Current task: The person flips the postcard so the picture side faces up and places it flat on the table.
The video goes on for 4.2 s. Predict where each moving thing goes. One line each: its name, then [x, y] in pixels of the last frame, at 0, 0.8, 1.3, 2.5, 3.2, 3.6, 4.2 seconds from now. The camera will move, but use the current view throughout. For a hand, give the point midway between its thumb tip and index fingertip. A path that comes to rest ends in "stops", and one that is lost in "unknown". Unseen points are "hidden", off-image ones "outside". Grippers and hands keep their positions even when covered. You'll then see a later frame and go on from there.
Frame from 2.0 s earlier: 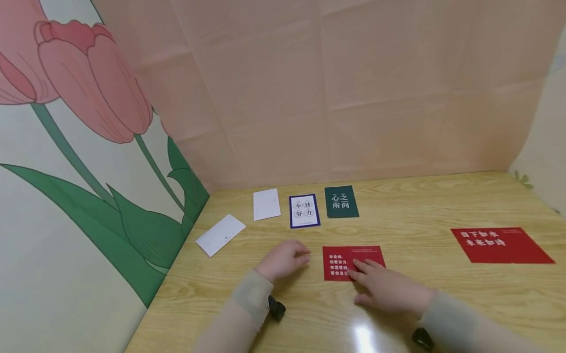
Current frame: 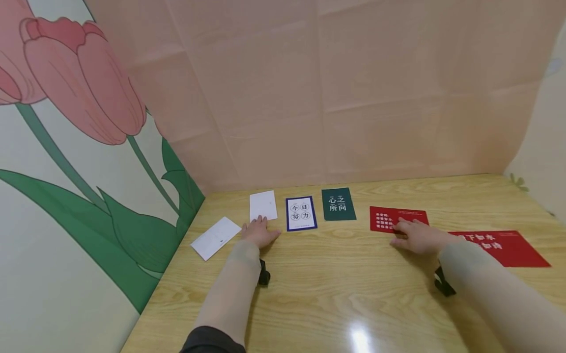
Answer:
blue postcard with white characters and a white back: [263, 206] [266, 218] [265, 234] [311, 279] [338, 286] [350, 285] hidden
left hand: [283, 224] [286, 240] [285, 262] [312, 317] [331, 308] [339, 299] unknown

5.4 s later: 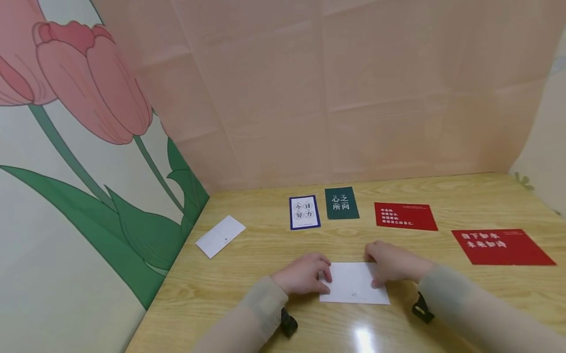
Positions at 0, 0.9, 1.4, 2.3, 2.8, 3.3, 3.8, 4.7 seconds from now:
blue postcard with white characters and a white back: [353, 282] [353, 283] [352, 282] [351, 275] [346, 263] [342, 255] [341, 259] [341, 262]
left hand: [342, 289] [339, 275] [340, 275] [336, 260] [333, 254] [330, 256] [330, 263] [331, 271]
right hand: [378, 275] [379, 275] [378, 275] [378, 262] [376, 254] [375, 256] [376, 265] [378, 273]

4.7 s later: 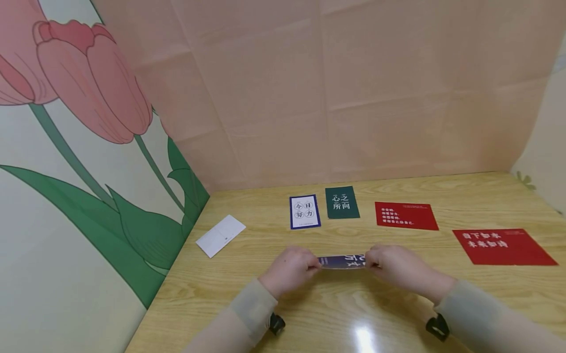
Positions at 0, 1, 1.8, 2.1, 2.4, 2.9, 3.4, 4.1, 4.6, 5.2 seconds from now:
blue postcard with white characters and a white back: [341, 262] [342, 268] [343, 273] [343, 273] [342, 273] [343, 273] [342, 274] [345, 278] stops
left hand: [332, 271] [334, 282] [334, 292] [334, 294] [334, 294] [334, 295] [338, 304] [357, 323] [365, 323] [356, 299]
right hand: [378, 273] [379, 283] [380, 291] [381, 292] [380, 292] [381, 293] [378, 287] [366, 272] [356, 274] [355, 275]

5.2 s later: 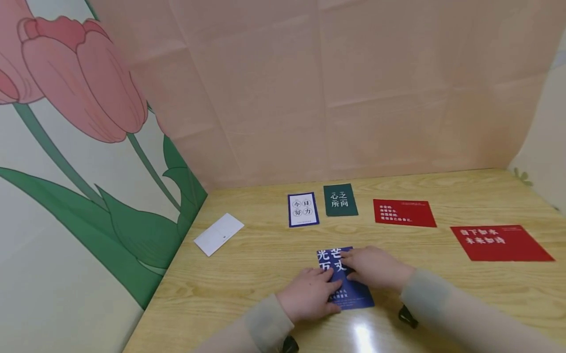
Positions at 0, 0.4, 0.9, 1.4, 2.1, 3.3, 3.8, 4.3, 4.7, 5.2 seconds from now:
blue postcard with white characters and a white back: [343, 277] [343, 276] [343, 276] [364, 267] [398, 264] [430, 254] stops
white postcard with a green stripe: [218, 234] [218, 234] [218, 234] [218, 234] [220, 234] hidden [250, 257] [284, 266] [309, 268] [335, 267]
left hand: [355, 297] [354, 297] [355, 296] [328, 273] [249, 241] unknown
right hand: [354, 273] [361, 296] [357, 314] [374, 304] [406, 301] [438, 286] [439, 286] stops

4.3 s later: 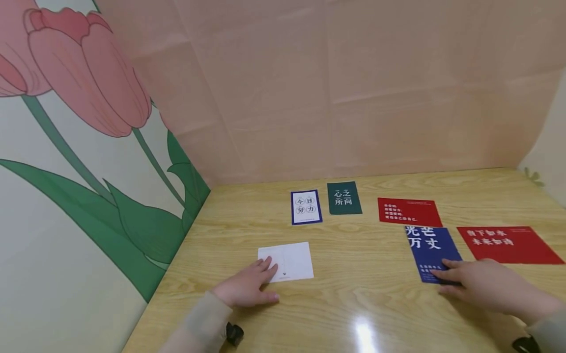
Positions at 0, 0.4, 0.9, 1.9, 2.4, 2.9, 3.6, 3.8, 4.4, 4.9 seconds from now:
white postcard with a green stripe: [286, 263] [311, 266] [337, 265] [345, 267] stops
left hand: [290, 281] [314, 284] [342, 285] [351, 288] [351, 287] [347, 279] [334, 257] stops
right hand: [445, 286] [447, 285] [448, 287] [385, 272] [371, 268] [373, 262] stops

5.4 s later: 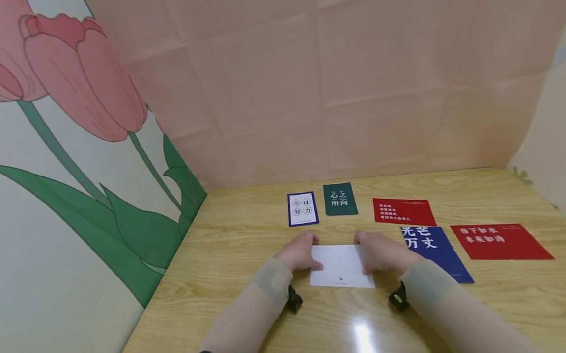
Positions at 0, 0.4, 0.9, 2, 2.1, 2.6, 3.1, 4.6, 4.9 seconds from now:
white postcard with a green stripe: [341, 266] [342, 266] [341, 264] [341, 248] [340, 245] [340, 243] [340, 249] [341, 259] [341, 259]
left hand: [332, 256] [331, 256] [329, 250] [327, 237] [327, 237] [328, 247] [328, 257] [332, 280] [332, 281]
right hand: [367, 261] [367, 257] [368, 250] [372, 238] [372, 238] [375, 247] [376, 258] [380, 279] [379, 280]

